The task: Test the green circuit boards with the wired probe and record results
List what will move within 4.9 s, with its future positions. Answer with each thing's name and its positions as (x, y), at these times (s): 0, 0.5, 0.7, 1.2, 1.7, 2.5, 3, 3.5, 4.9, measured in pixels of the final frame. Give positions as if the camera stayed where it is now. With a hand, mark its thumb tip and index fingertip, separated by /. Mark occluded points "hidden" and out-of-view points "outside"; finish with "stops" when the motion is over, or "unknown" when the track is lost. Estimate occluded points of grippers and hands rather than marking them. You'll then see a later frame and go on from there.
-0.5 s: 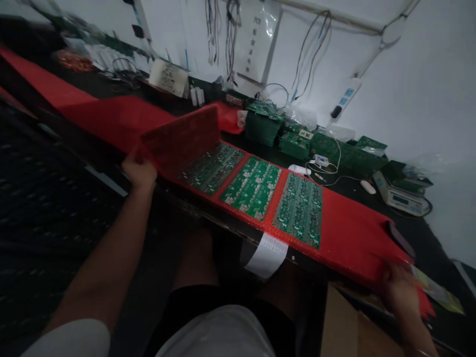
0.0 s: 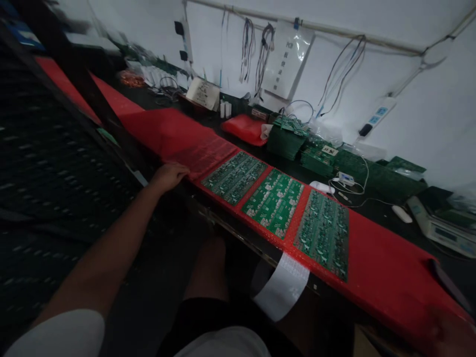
red bubble wrap sheet: (195, 151) (178, 133) (176, 133) (168, 135) (156, 125) (152, 121) (184, 135) (282, 190) (282, 190)
green circuit board panel: (324, 231) (324, 231) (324, 231) (324, 231) (324, 231) (324, 231) (324, 231) hidden (343, 230)
green circuit board panel: (205, 156) (195, 158) stops
green circuit board panel: hidden hidden hidden hidden hidden (179, 135) hidden hidden (388, 258)
left hand: (185, 172)/(189, 171) (139, 123)/(139, 124) (154, 130)/(128, 123) (161, 152)/(162, 149) (154, 146)/(160, 148) (184, 138)/(158, 129) unknown

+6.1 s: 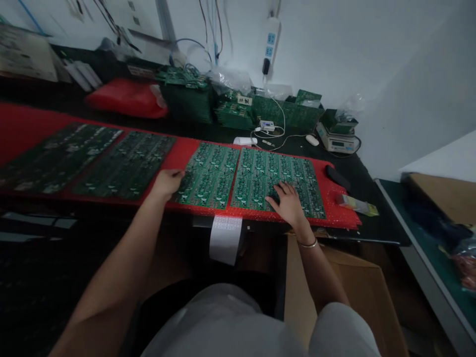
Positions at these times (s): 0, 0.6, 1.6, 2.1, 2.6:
green circuit board panel: (192, 158) (218, 176) (208, 178) stops
green circuit board panel: (128, 165) (128, 165) (149, 167) (145, 166) (162, 170)
right hand: (265, 196)/(272, 186) (241, 208)/(243, 190) (244, 206)/(247, 192) stops

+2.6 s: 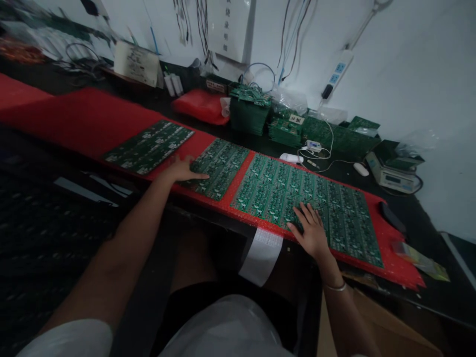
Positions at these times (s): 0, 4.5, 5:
green circuit board panel: (217, 169) (257, 175) (257, 175)
right hand: (289, 223)/(292, 209) (370, 175)/(367, 175) unknown

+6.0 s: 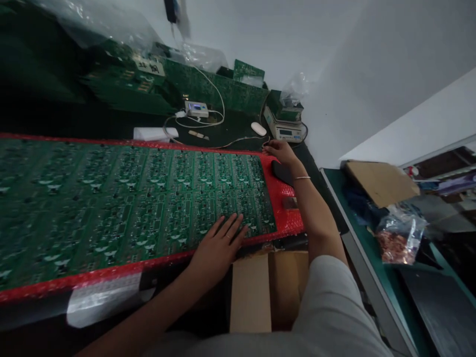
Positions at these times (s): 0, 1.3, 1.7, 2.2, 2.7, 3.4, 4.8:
thin metal probe tool: (268, 147) (262, 147) (263, 147) (261, 147) (263, 143) (263, 141) (243, 143)
right hand: (261, 146)/(264, 148) (259, 151)/(260, 153) (261, 153)/(262, 155) (262, 154)/(261, 155) (261, 149)/(262, 151) (260, 146)/(260, 150) (243, 151)/(243, 154)

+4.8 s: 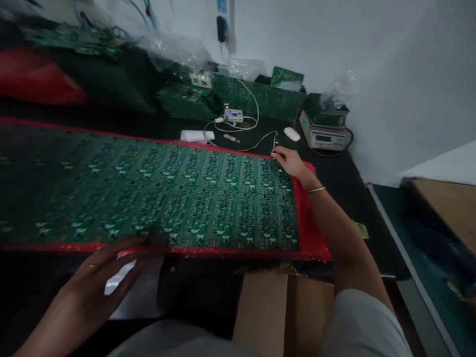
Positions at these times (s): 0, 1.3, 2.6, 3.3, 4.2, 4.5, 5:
thin metal probe tool: (274, 146) (281, 148) (286, 147) (286, 144) (283, 144) (278, 138) (259, 139)
right hand: (274, 154)/(273, 157) (280, 156)/(281, 158) (284, 153)/(285, 155) (281, 151)/(282, 154) (279, 148)/(280, 153) (272, 143)/(275, 149) (256, 150)/(258, 155)

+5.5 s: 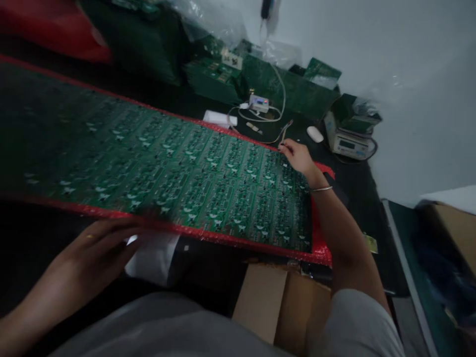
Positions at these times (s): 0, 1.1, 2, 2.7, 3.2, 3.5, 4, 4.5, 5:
thin metal probe tool: (284, 136) (289, 138) (293, 138) (292, 138) (292, 137) (292, 136) (292, 136) (274, 126) (270, 131)
left hand: (132, 246)/(150, 230) (147, 250)/(159, 243) (140, 258)/(159, 243) (146, 252)/(156, 247) (182, 198)/(184, 201) (263, 156)/(264, 159) (267, 155)/(267, 158) (269, 189)/(270, 171) (159, 239)/(178, 221)

